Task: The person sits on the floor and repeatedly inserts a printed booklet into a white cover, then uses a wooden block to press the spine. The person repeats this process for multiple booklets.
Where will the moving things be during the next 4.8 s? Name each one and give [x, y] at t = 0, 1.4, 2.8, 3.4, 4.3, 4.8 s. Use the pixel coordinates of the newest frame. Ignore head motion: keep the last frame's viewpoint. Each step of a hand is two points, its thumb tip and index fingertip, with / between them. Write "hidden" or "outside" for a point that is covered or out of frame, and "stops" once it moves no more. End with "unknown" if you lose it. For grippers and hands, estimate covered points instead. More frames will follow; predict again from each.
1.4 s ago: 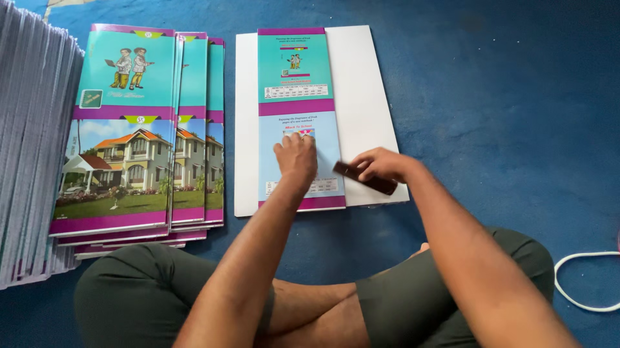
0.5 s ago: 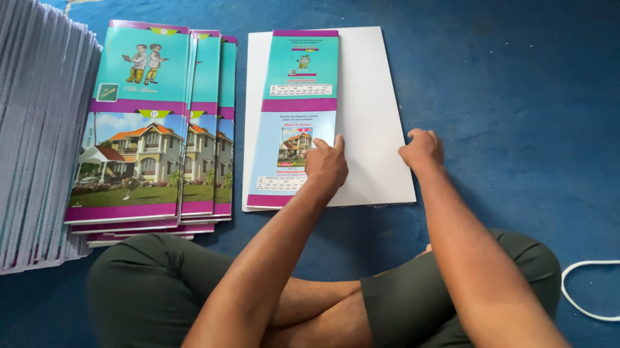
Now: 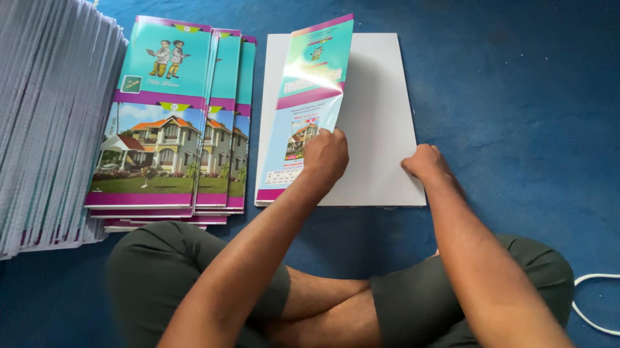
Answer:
teal and purple printed booklet: [306, 108] [208, 109] [198, 120] [194, 125] stops
teal and purple printed booklet: [349, 118] [349, 118] [335, 125] [332, 122] [346, 127] [347, 126]
left hand: [336, 148]/[334, 143] [180, 137]/[185, 115] [228, 150]/[234, 147] [254, 147]/[257, 151] [278, 168]/[275, 154] [292, 171]/[287, 156]
right hand: [404, 162]/[418, 154] [400, 169]/[413, 162] [393, 163]/[415, 154] [402, 148]/[404, 145] [411, 124]/[414, 116] [375, 123]/[375, 106]

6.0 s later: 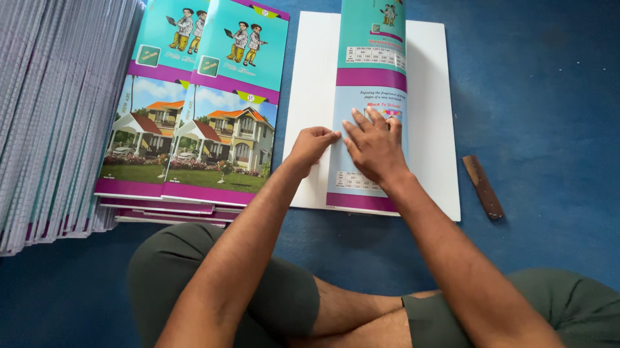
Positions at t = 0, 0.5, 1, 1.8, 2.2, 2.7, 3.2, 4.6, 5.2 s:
dark brown wooden block: [482, 188] [482, 188] [482, 188] [482, 188] [482, 188] [482, 188] [482, 188] [474, 191] [459, 150]
teal and purple printed booklet: [371, 101] [369, 100] [365, 103] [361, 110] [360, 111] [359, 113] [359, 116] [358, 111] [358, 111]
left hand: [342, 131]/[339, 141] [338, 137]/[335, 141] [329, 145]/[315, 143] [317, 146]/[314, 140] [326, 140]/[328, 138] [352, 160]/[342, 141] [346, 163]/[355, 131] [351, 169]/[352, 129] [352, 169]/[352, 128]
right hand: [348, 141]/[346, 122] [364, 115]/[385, 81] [354, 124]/[375, 90] [348, 131]/[368, 99] [346, 131]/[366, 101] [360, 131]/[369, 105] [358, 135]/[378, 107] [464, 181]/[482, 164] [451, 153]/[455, 143]

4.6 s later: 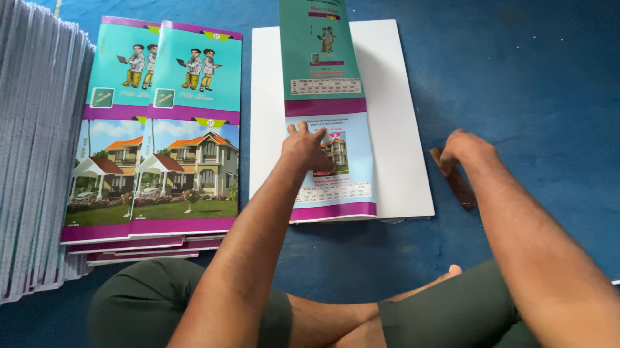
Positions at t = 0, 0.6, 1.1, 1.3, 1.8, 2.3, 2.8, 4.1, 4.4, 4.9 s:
dark brown wooden block: [452, 178] [428, 139] [376, 132] [373, 123] [364, 89] [356, 64] [354, 45] [356, 55] [358, 72] [364, 108]
right hand: [445, 168]/[461, 148] [426, 143]/[429, 132] [379, 134]/[365, 121] [378, 129]/[364, 114] [371, 98]/[358, 85] [365, 75]/[355, 60] [361, 55]/[359, 37] [360, 66]/[357, 48] [358, 84]/[355, 65] [364, 115]/[355, 99]

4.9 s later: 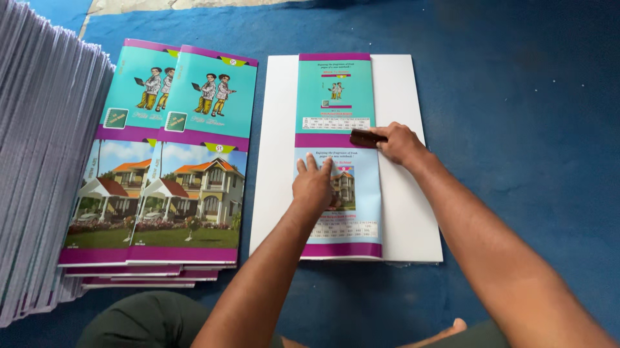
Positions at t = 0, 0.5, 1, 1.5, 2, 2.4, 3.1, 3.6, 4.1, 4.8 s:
dark brown wooden block: [379, 142] [386, 180] [392, 215] [396, 234] [412, 225] [449, 221] [468, 225] hidden hidden hidden
teal and purple printed booklet: [337, 149] [337, 146] [337, 145] [338, 143] [338, 144] [337, 145] [326, 145] [322, 143] [309, 132] [249, 134]
left hand: [332, 206]/[328, 159] [336, 204]/[326, 154] [337, 201]/[325, 152] [337, 195]/[326, 158] [336, 195]/[327, 178] [383, 207]/[362, 178] [365, 208]/[362, 183] [347, 197]/[347, 193] [301, 182]/[310, 166] [214, 168]/[218, 137]
right hand: [378, 144]/[369, 128] [393, 181]/[374, 169] [395, 214]/[376, 206] [408, 233]/[382, 233] [416, 231]/[403, 217] [447, 219]/[439, 208] [444, 204]/[452, 200] [421, 195]/[424, 191] [418, 206]/[425, 189] [420, 212]/[429, 191]

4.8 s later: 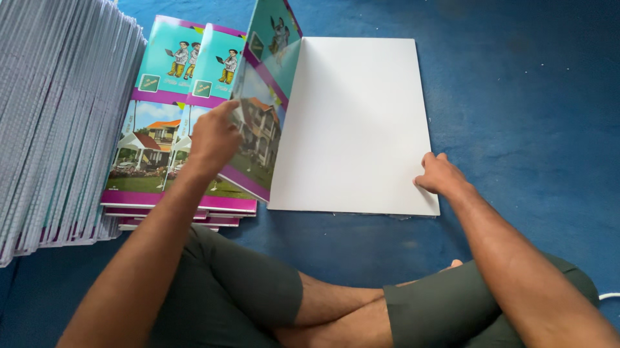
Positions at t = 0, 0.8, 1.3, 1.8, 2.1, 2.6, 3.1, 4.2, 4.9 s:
teal and purple printed booklet: [263, 100] [226, 108] [229, 115] stops
left hand: [231, 128]/[235, 100] [183, 147]/[187, 127] [203, 148]/[193, 138] [278, 160]/[272, 167] [276, 164]/[272, 166] [276, 161]/[274, 167] [281, 160]/[276, 165] [283, 155]/[278, 162] [275, 146]/[272, 158]
right hand: [416, 181]/[426, 163] [411, 175]/[428, 170] [411, 176]/[432, 167] [411, 177]/[428, 171] [409, 176]/[426, 177] [409, 174]/[426, 174] [411, 169]/[427, 171] [422, 159]/[437, 152] [427, 142]/[428, 141]

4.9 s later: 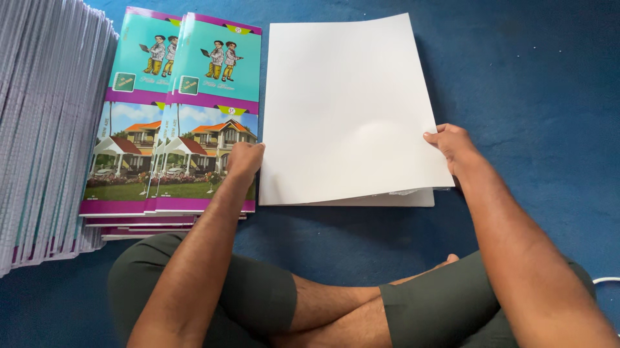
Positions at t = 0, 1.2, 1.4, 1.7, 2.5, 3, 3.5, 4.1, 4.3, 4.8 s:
teal and purple printed booklet: [349, 108] [346, 108] [348, 108] [351, 110] [358, 113] [361, 110] [363, 108] [347, 97] [342, 99] [342, 101]
left hand: [265, 143]/[263, 156] [273, 138]/[269, 149] [273, 143]/[272, 146] [278, 147]/[273, 155] [286, 153]/[277, 137] [303, 156]/[295, 138] [304, 154]/[299, 151] [313, 128]/[314, 141] stops
right hand: [422, 133]/[423, 131] [421, 143]/[428, 126] [424, 140]/[429, 124] [428, 133]/[431, 124] [428, 117]/[430, 116] [391, 108]/[404, 103] [352, 135]/[360, 114] [324, 154]/[327, 136] [317, 158]/[320, 141] [336, 124]/[355, 84]

